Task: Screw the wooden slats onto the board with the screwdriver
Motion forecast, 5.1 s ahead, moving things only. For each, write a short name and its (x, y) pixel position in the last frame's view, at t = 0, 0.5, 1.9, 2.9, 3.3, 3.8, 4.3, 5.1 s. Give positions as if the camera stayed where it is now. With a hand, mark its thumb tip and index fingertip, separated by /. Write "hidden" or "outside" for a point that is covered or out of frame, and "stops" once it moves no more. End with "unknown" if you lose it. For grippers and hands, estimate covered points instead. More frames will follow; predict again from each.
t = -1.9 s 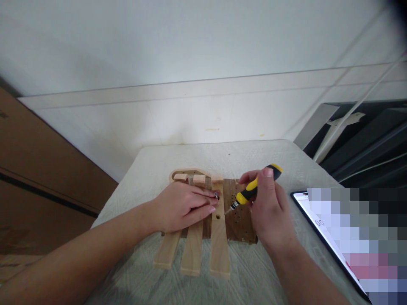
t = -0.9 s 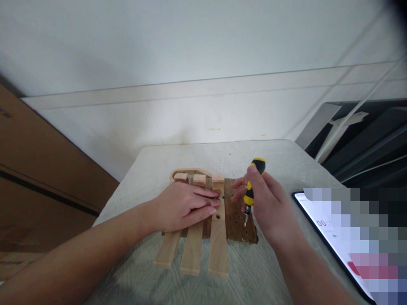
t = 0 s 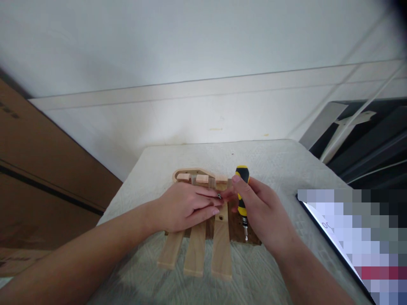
yellow and black screwdriver: (242, 198) (255, 182) (247, 182) (221, 171) (229, 166) (231, 167) (232, 167) (229, 165)
left hand: (217, 213)/(225, 209) (220, 226)/(225, 207) (221, 226)/(228, 205) (223, 231)/(225, 206) (224, 230)/(225, 204) (221, 225)/(223, 205) stops
right hand: (231, 176)/(225, 194) (248, 177)/(235, 183) (231, 183)/(229, 190) (216, 178)/(218, 186) (219, 177)/(216, 174) (220, 178)/(224, 179) (223, 177)/(222, 175) (230, 175)/(221, 160)

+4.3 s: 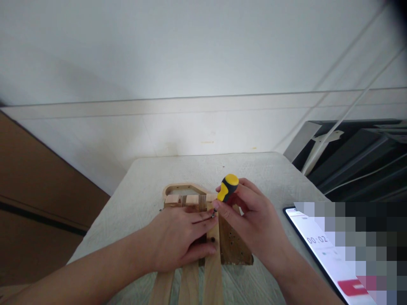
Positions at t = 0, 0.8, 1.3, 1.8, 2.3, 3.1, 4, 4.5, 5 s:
yellow and black screwdriver: (225, 190) (222, 188) (222, 187) (225, 191) (218, 189) (222, 186) (220, 194) (217, 196) (221, 199)
right hand: (216, 200)/(215, 197) (223, 199)/(214, 182) (221, 199)/(214, 192) (220, 200)/(215, 191) (218, 201)/(216, 186) (217, 201)/(213, 188) (218, 206)/(217, 182) (216, 208)/(211, 191) (214, 211)/(209, 200)

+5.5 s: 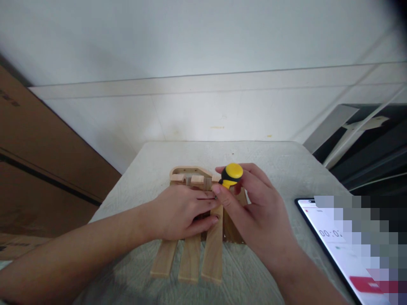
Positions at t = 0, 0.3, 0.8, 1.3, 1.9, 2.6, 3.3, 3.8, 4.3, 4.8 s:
yellow and black screwdriver: (230, 177) (230, 173) (228, 172) (223, 172) (241, 172) (244, 173) (244, 170) (243, 169) (239, 173) (234, 173)
left hand: (216, 221)/(219, 212) (218, 220)/(219, 211) (217, 222)/(219, 212) (218, 220)/(221, 210) (216, 223)/(224, 211) (212, 220)/(222, 219) (211, 211)/(221, 211) (211, 210)/(221, 212) (211, 211)/(220, 215) (214, 214)/(219, 214)
right hand: (219, 186)/(215, 174) (227, 186)/(226, 155) (225, 186)/(216, 169) (221, 189)/(214, 172) (220, 181)/(218, 184) (223, 181)/(224, 194) (219, 179)/(219, 186) (220, 178)/(220, 184) (219, 179)/(217, 184) (216, 182)/(216, 188)

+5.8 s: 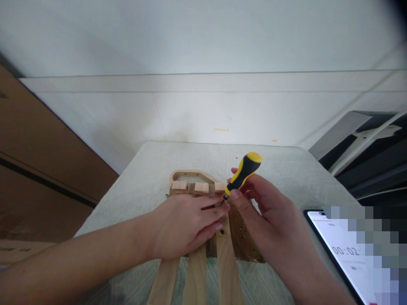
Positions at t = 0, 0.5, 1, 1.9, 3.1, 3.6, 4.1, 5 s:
yellow and black screwdriver: (242, 175) (241, 175) (245, 175) (239, 183) (236, 179) (233, 179) (204, 176) (240, 181)
left hand: (222, 225)/(231, 215) (224, 231)/(231, 219) (224, 231)/(233, 215) (223, 232)/(223, 224) (222, 228)/(226, 217) (224, 229)/(226, 221) (221, 228)/(215, 224) (222, 228)/(224, 221)
right hand: (234, 193)/(229, 182) (234, 191)/(228, 183) (244, 188)/(233, 178) (230, 194)/(226, 193) (235, 195)/(229, 187) (228, 197)/(228, 180) (214, 199)/(210, 183) (223, 196)/(226, 202)

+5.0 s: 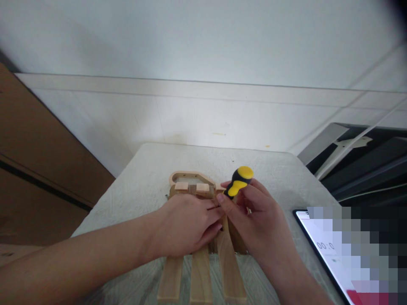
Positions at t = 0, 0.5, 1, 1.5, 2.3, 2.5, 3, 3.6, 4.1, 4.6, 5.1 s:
yellow and black screwdriver: (238, 182) (244, 179) (243, 181) (242, 182) (258, 197) (256, 191) (242, 188) (249, 189) (243, 189) (245, 188) (243, 183)
left hand: (221, 226)/(223, 220) (222, 226)/(223, 219) (222, 227)/(226, 218) (222, 226)/(224, 221) (219, 226)/(225, 220) (219, 226)/(225, 221) (218, 225)/(217, 227) (219, 225)/(221, 227) (217, 226)/(212, 232) (222, 225)/(225, 221) (222, 226)/(226, 217)
right hand: (223, 195)/(225, 201) (228, 192)/(231, 188) (236, 192)/(233, 180) (237, 192)/(239, 171) (235, 206)/(242, 202) (235, 202)/(242, 198) (224, 200)/(228, 195) (230, 201)/(235, 195) (224, 200)/(227, 198) (230, 190)/(229, 194) (226, 191)/(231, 184)

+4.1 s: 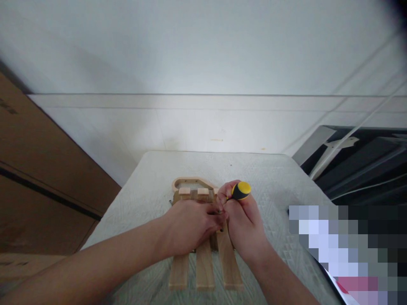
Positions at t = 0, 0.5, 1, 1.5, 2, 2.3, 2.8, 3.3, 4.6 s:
left hand: (218, 226)/(214, 232) (222, 225)/(225, 222) (222, 226)/(226, 218) (218, 225)/(229, 217) (215, 219)/(214, 218) (217, 208)/(218, 211) (224, 208)/(219, 214) (223, 209)/(219, 218) (222, 209)/(218, 217)
right hand: (223, 203)/(224, 201) (227, 194)/(226, 197) (224, 195)/(228, 188) (226, 196)/(226, 188) (230, 196)/(227, 195) (233, 196)/(229, 194) (238, 195)/(232, 192) (229, 195)/(228, 190) (230, 195)/(229, 183)

